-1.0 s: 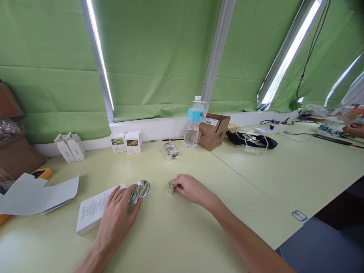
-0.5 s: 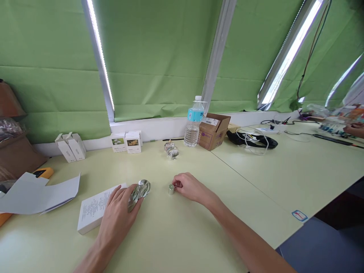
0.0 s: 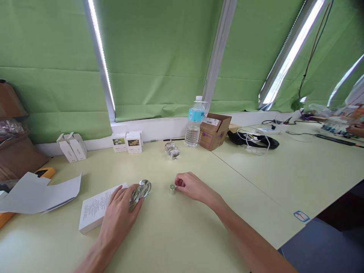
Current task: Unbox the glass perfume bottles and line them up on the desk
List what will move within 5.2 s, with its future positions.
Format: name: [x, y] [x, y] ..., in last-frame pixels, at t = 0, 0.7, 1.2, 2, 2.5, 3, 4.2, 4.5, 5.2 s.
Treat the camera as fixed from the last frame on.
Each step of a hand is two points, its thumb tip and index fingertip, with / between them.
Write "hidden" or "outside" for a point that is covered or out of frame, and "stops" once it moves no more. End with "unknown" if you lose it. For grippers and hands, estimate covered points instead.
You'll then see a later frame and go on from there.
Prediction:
glass perfume bottle with silver neck: [141, 192] [141, 192] [145, 190] [175, 155] stops
silver perfume cap: [172, 190] [172, 190] [172, 190] [172, 190] [172, 190] [177, 165] stops
small silver collar ring: [177, 186] [176, 189] [176, 189] [176, 189] [176, 189] [176, 189] [182, 162] [181, 163] [177, 163]
white printed perfume box: [101, 208] [101, 208] [101, 208] [101, 208] [101, 208] [101, 208] [101, 208] [102, 207] [135, 194]
left hand: [142, 198]/[138, 188] [141, 198]/[139, 186] [143, 201]/[145, 185] [149, 207]/[151, 202] [150, 210]/[153, 205] [150, 208]/[151, 204] [149, 208]/[151, 204] [138, 198]/[139, 189] [139, 201]/[134, 182]
right hand: [177, 187]/[178, 189] [176, 180]/[170, 177] [141, 195]/[147, 184] [174, 157]/[180, 154] [167, 189]/[169, 181] [178, 169]/[176, 166] [184, 168]/[180, 163] [183, 163]/[182, 166] [151, 188]/[150, 189]

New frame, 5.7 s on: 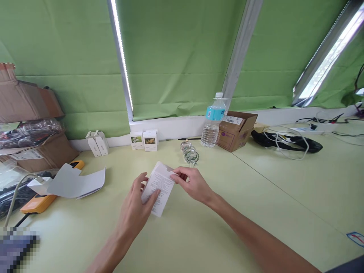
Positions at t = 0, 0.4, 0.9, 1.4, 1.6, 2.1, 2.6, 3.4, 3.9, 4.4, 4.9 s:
white printed perfume box: [159, 188] [163, 194] [156, 200] [143, 201] [143, 201] [143, 201] [143, 201] [143, 201] [143, 201] [157, 189] [140, 172]
white folded paper insert: [170, 172] [180, 157] [165, 179] [154, 183] [141, 179] [151, 179] [119, 178] [76, 176] [79, 174] [79, 179] [79, 179]
left hand: [156, 189]/[148, 176] [160, 192]/[156, 180] [165, 201]/[152, 173] unknown
right hand: [172, 176]/[172, 182] [199, 150]/[196, 154] [182, 166]/[177, 167] [172, 175]/[168, 179] [168, 183]/[166, 184] [170, 175]/[166, 175] [168, 178]/[166, 165] [165, 185]/[162, 180] [166, 186]/[162, 182] [164, 192]/[169, 200] [167, 193]/[163, 183]

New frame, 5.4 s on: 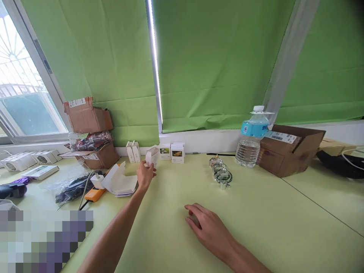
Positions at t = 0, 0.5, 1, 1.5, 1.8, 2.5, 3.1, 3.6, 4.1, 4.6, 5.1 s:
white printed perfume box: [152, 157] [145, 154] [139, 152] stops
white printed perfume box: [177, 153] [177, 153] [177, 153] [178, 153] [179, 162] [192, 210] [192, 215] [196, 220] [189, 208] [188, 209] [194, 216]
right hand: [191, 218]/[184, 212] [192, 220]/[185, 217] [191, 221]/[185, 217] [192, 224]/[188, 223] [193, 221]/[190, 223] [199, 194]/[193, 209] [196, 216]/[190, 216] [204, 225]/[197, 219] [202, 201]/[200, 183] [201, 215]/[192, 209] [209, 216]/[211, 223]

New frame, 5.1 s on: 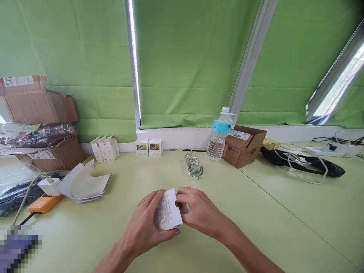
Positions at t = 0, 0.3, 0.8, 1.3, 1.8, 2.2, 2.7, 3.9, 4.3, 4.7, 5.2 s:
white printed perfume box: [168, 211] [164, 206] [159, 202] [162, 204] [160, 204] [163, 210] [164, 215] [164, 216] [159, 212] [147, 203] [130, 207]
glass perfume bottle with gold neck: hidden hidden hidden hidden hidden hidden hidden hidden hidden [168, 202] [170, 211]
gold perfume cap: hidden hidden hidden hidden hidden hidden hidden hidden [176, 206] [183, 195] [182, 201]
left hand: [173, 232]/[168, 194] [171, 224]/[165, 193] [168, 215]/[162, 191] [170, 220]/[164, 192] [170, 221]/[164, 191] [172, 230]/[169, 198] [173, 238]/[171, 203] [175, 240]/[172, 199] [165, 226]/[165, 202] [156, 215]/[152, 193] [178, 225]/[174, 203]
right hand: [181, 209]/[183, 215] [178, 208]/[173, 212] [172, 213]/[173, 220] [173, 202]/[166, 201] [170, 210]/[171, 213] [174, 216]/[175, 218] [171, 223]/[172, 225] [167, 223]/[174, 225] [172, 213]/[176, 216] [178, 197]/[179, 201] [179, 203]/[182, 207]

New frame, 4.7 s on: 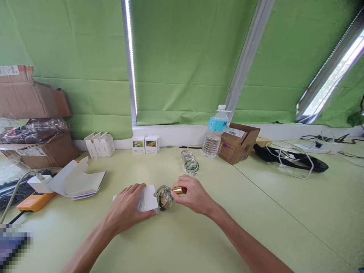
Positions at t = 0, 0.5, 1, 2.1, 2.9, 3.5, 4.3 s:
white printed perfume box: [143, 199] [126, 203] stops
glass perfume bottle with gold neck: [164, 198] [166, 206] [163, 211] [160, 203] [165, 200] [163, 198] [193, 179]
gold perfume cap: [179, 190] [178, 196] [177, 192] [172, 195] [179, 202] stops
small gold collar ring: hidden hidden hidden [165, 191] [182, 196] stops
left hand: [152, 210]/[148, 190] [174, 219]/[170, 199] [165, 213]/[169, 204] [161, 207]/[164, 196] [163, 207]/[163, 196] [163, 205]/[161, 196] [162, 205]/[163, 201]
right hand: [175, 193]/[176, 196] [175, 198]/[178, 203] [169, 198]/[171, 196] [163, 198]/[161, 189] [187, 200]/[185, 205] [170, 199]/[167, 182] [196, 179]/[193, 175]

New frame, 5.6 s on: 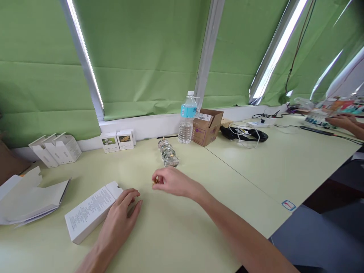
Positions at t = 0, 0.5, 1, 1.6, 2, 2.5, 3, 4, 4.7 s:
white printed perfume box: [92, 211] [92, 211] [92, 211] [92, 211] [101, 200] [128, 198] [111, 212] stops
gold perfume cap: [158, 180] [169, 169] [169, 170] [169, 170] [169, 170] [169, 170] [169, 170] hidden hidden
small gold collar ring: [161, 187] [161, 187] [161, 186] [175, 171] [172, 171] [171, 169] [171, 169] hidden hidden
white folded paper insert: hidden hidden hidden hidden hidden [142, 188] [160, 156] [118, 178] [115, 176]
left hand: [140, 202]/[141, 197] [139, 203]/[140, 196] [140, 202]/[141, 196] [140, 203]/[140, 198] [118, 193]/[113, 181] [131, 205]/[130, 182] [135, 202]/[121, 177] [94, 180]/[102, 179] [109, 186]/[97, 171]
right hand: [156, 187]/[156, 185] [171, 170]/[168, 166] [165, 188]/[164, 188] [179, 174]/[176, 174] [173, 173]/[175, 178] [141, 198]/[144, 194] [170, 150]/[172, 158] [147, 181]/[149, 181] [147, 173]/[145, 164]

